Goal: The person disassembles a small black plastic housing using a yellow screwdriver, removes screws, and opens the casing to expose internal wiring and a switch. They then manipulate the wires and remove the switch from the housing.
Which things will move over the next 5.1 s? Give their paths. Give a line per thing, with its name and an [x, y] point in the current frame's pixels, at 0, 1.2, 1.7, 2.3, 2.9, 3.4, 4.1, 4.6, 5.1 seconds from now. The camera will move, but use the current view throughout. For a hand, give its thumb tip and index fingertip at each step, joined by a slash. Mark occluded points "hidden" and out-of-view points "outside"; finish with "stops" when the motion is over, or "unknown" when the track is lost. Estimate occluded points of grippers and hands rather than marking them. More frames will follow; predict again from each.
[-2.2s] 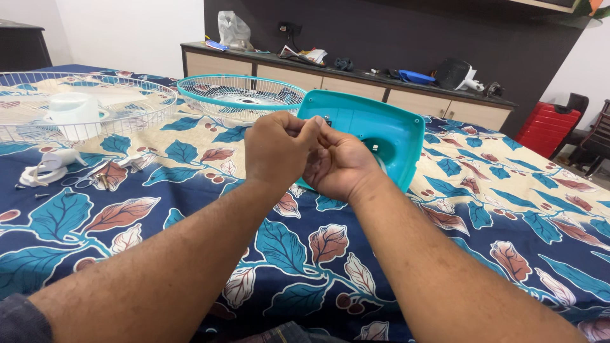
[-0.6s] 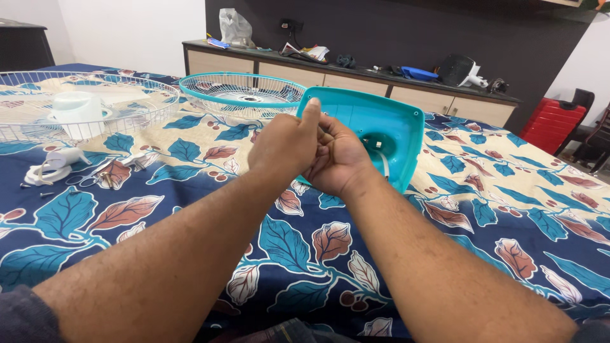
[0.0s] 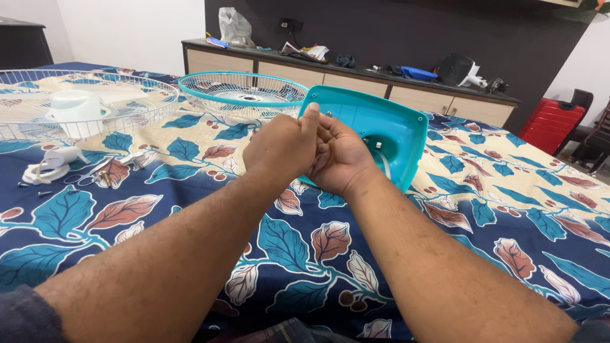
yellow-handled screwdriver: hidden [318, 128] [408, 141] [419, 180] stops
left hand: [314, 110]/[310, 143] [311, 124]/[304, 155] [318, 136]/[307, 124] [326, 112]/[322, 111] [323, 109]/[311, 113] [326, 112]/[312, 108] [321, 109]/[310, 112] [315, 102]/[310, 116] [321, 115]/[310, 115]
right hand: [318, 110]/[309, 120] [326, 116]/[311, 131] [389, 145]/[395, 146] [398, 176]/[399, 179] stops

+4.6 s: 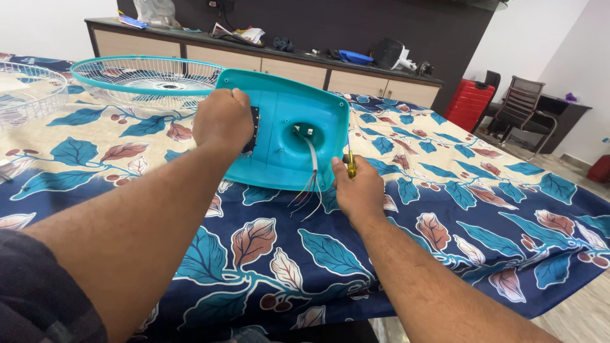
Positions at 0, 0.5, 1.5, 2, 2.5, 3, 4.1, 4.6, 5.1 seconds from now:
yellow-handled screwdriver: [351, 162] [351, 161] [351, 160] [350, 160] [351, 160] [352, 160] [293, 174] [310, 179] [286, 172]
black switch with white push buttons: [253, 129] [253, 128] [254, 128] [256, 123] [254, 119] [255, 120] [269, 181] [267, 189] [246, 178]
left hand: [238, 88]/[236, 104] [246, 102]/[234, 102] [245, 99]/[238, 109] [237, 89]/[250, 97] [253, 119]/[258, 129] [251, 118]/[253, 134] [261, 192]/[254, 201] [228, 179]/[231, 185] [210, 181]/[224, 197]
right hand: [334, 160]/[338, 165] [334, 159]/[338, 165] [334, 159]/[338, 164] [334, 159]/[338, 165] [334, 158]/[339, 164] [335, 158]/[339, 166] [281, 157]/[269, 181] [288, 180]/[287, 180] [270, 172]/[264, 174]

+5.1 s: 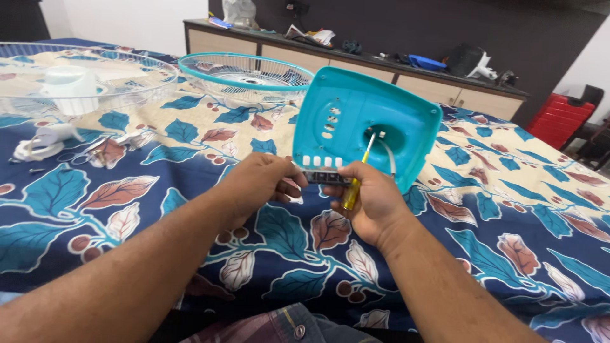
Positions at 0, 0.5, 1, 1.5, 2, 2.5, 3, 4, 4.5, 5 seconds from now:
yellow-handled screwdriver: [360, 171] [222, 137] [147, 142] [155, 137] [233, 143] [248, 158] [245, 159] [249, 144] stops
black switch with white push buttons: [322, 172] [178, 159] [107, 163] [109, 157] [175, 138] [200, 151] [201, 153] [195, 148] [193, 151] [207, 152]
left hand: [291, 171]/[301, 187] [149, 151]/[156, 167] outside outside [183, 152]/[168, 122] [199, 167]/[192, 139] [195, 161]/[188, 154] [199, 163]/[179, 139] [194, 161]/[176, 141] [202, 165]/[185, 145]
right hand: [345, 170]/[339, 171] [193, 167]/[208, 156] [124, 167]/[141, 151] [133, 163]/[146, 150] [197, 148]/[194, 146] [213, 159]/[209, 158] [210, 162]/[209, 156] [210, 154]/[233, 146] [206, 159]/[228, 146] [211, 162]/[230, 143]

